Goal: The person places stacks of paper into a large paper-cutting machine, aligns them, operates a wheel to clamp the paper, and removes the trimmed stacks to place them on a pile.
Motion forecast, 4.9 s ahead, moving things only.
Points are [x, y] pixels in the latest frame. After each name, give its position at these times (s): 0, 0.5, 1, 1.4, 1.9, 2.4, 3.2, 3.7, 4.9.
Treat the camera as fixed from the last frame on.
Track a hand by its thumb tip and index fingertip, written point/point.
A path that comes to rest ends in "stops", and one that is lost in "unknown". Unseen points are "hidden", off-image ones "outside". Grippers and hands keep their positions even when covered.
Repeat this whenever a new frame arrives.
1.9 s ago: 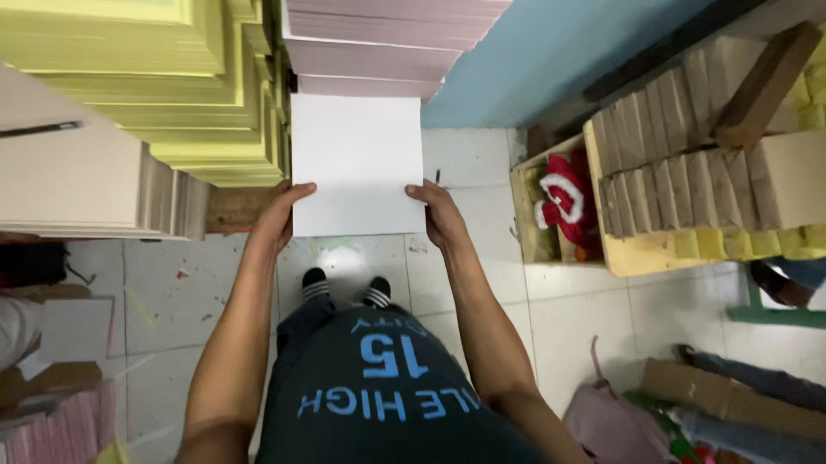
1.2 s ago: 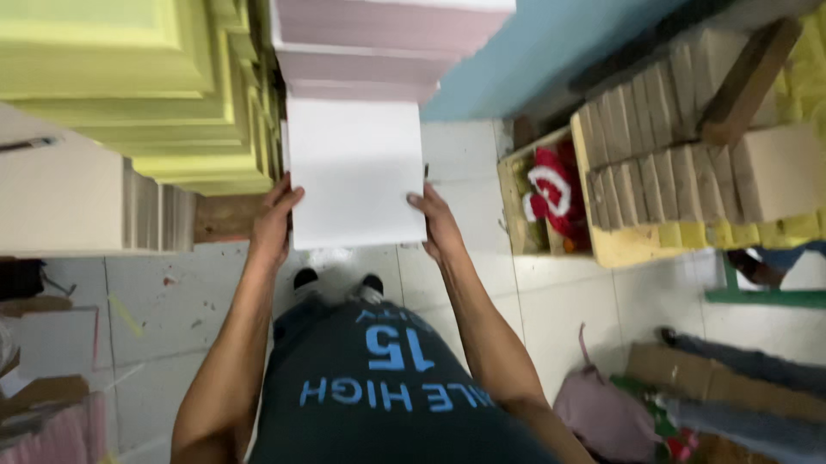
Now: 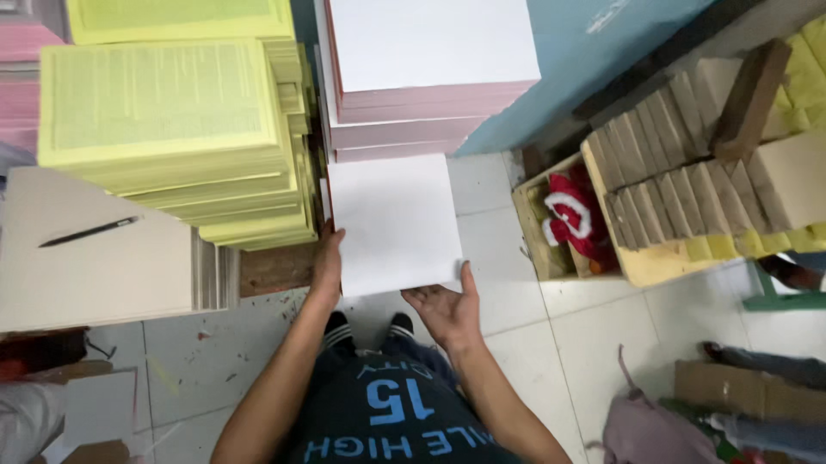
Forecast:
left hand: [344, 224]/[332, 214] [374, 288]/[338, 253] [380, 286]/[342, 258] [378, 285]/[342, 257] [357, 263]/[341, 248] [356, 310]/[342, 287] outside outside outside
right hand: [467, 254]/[422, 257] [449, 281]/[484, 250] [443, 277]/[467, 236] [442, 281]/[477, 232] [455, 265]/[460, 237] [464, 263]/[471, 237] outside [125, 421]/[105, 416] [33, 435]/[34, 428]

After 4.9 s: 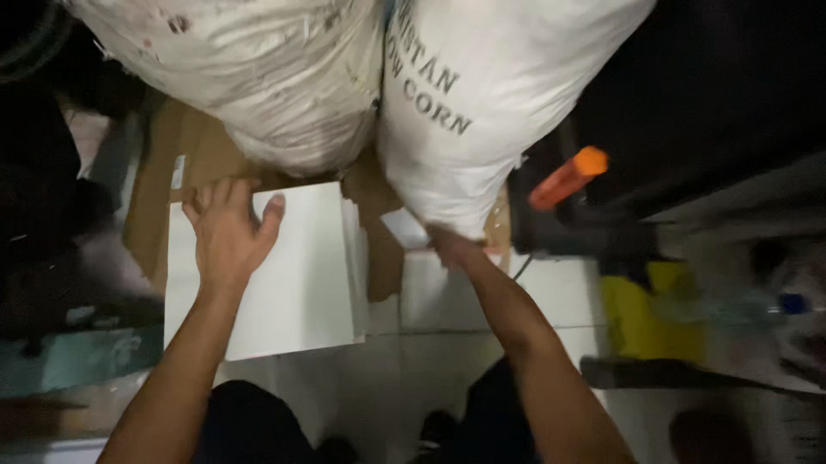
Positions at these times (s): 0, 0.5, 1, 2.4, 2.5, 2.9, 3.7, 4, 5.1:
thin white paper pad with red edge: [449, 289] [462, 283] [213, 207] hidden hidden hidden hidden hidden hidden
white and pink paper stack with grey middle band: [265, 271] [265, 271] [265, 271] [266, 267] [263, 266] [258, 276] [254, 280] [270, 280] [266, 305]
left hand: [284, 203]/[258, 198] [286, 338]/[243, 208] [83, 291]/[106, 247] [307, 174]/[309, 170] [303, 167]/[292, 174] [270, 161]/[279, 177] [269, 150]/[268, 170] [306, 150]/[293, 169] [299, 240]/[279, 211]
right hand: [439, 233]/[442, 227] [477, 312]/[473, 267] [333, 69]/outside [321, 342]/[356, 276] [324, 339]/[356, 273] [305, 355]/[351, 273] [301, 372]/[311, 285] [316, 352]/[335, 268] [316, 375]/[307, 348]

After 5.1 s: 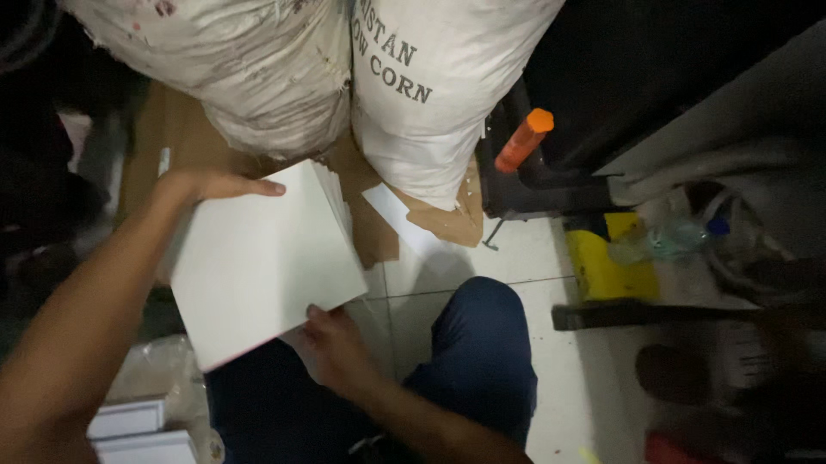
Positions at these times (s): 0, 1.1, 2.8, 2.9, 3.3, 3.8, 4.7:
white and pink paper stack with grey middle band: [265, 264] outside hidden hidden hidden hidden hidden
right hand: [313, 306]/[304, 290] [313, 275]/[270, 280] unknown

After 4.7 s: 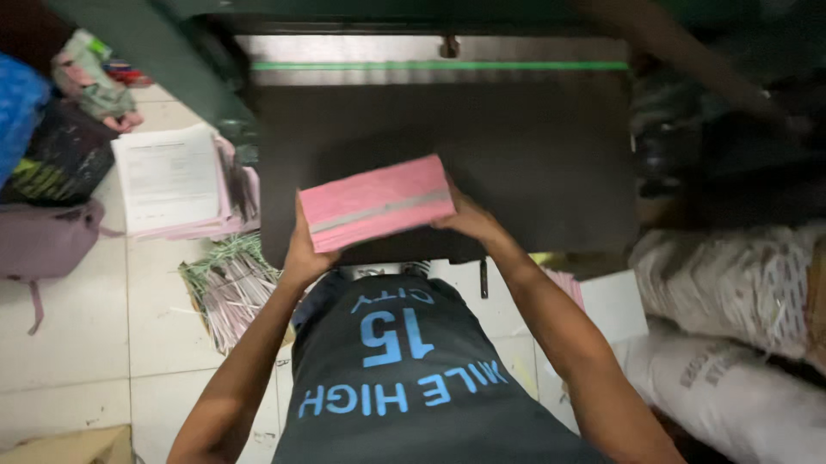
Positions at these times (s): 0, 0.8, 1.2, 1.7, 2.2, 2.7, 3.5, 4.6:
white and pink paper stack with grey middle band: [377, 206] [372, 221] [372, 225] [373, 228] [372, 211] [378, 216] [367, 208] [285, 76]
left hand: [353, 251]/[305, 193] [340, 276]/[296, 214] [340, 260]/[290, 211] [352, 268]/[296, 213] [335, 236]/[307, 207] [327, 202]/[335, 207] [354, 240]/[331, 235] [266, 103]/[255, 128]
right hand: [419, 231]/[433, 168] [424, 255]/[428, 198] [419, 248]/[435, 178] [417, 253]/[424, 190] [423, 228]/[430, 175] [421, 202]/[429, 202] [429, 203]/[437, 195] [325, 95]/[348, 106]

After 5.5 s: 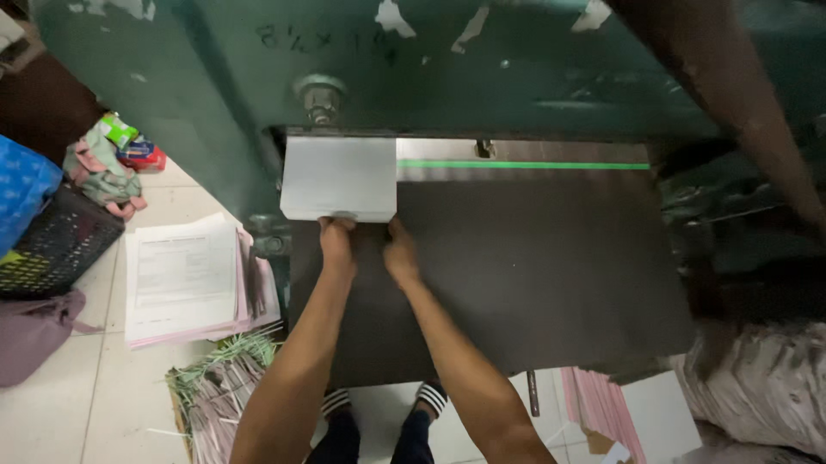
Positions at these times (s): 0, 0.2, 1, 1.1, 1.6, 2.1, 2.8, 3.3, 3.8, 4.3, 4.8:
white and pink paper stack with grey middle band: [339, 179] [339, 174] [324, 141] [326, 143] [345, 153] stops
white and pink paper stack: [653, 412] [653, 412] [653, 412] [653, 412] [653, 412] [653, 412] [653, 412] [669, 427] [653, 423] [655, 419] [631, 408]
left hand: [358, 224]/[332, 211] [340, 218]/[330, 209] [334, 167]/[332, 162] [331, 167]/[337, 172] [356, 252]/[350, 227] [353, 270]/[353, 251] outside [647, 395]/[622, 373] [663, 417]/[641, 395] [676, 421]/[651, 401] [632, 384]/[622, 379]
right hand: [392, 239]/[387, 214] [390, 221]/[386, 194] [374, 167]/[374, 143] [373, 159]/[380, 146] [345, 180]/[356, 167] [431, 309]/[436, 289] outside/[619, 457] outside [677, 451]/[674, 456] [673, 446]/[671, 454] [647, 452]/[643, 452]

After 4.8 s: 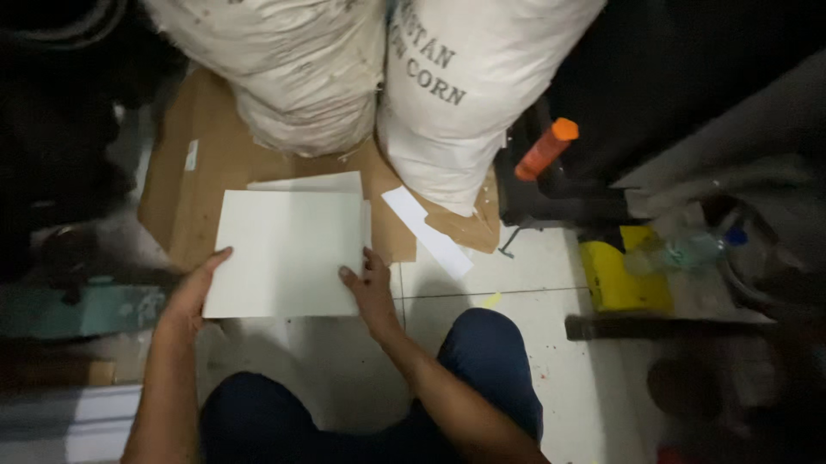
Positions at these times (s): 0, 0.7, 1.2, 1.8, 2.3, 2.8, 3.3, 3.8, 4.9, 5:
white and pink paper stack: [287, 254] [325, 373] hidden hidden hidden hidden hidden hidden hidden hidden
left hand: [229, 253]/[236, 258] outside/[196, 441] unknown
right hand: [345, 264]/[366, 246] [383, 311]/[361, 267] unknown

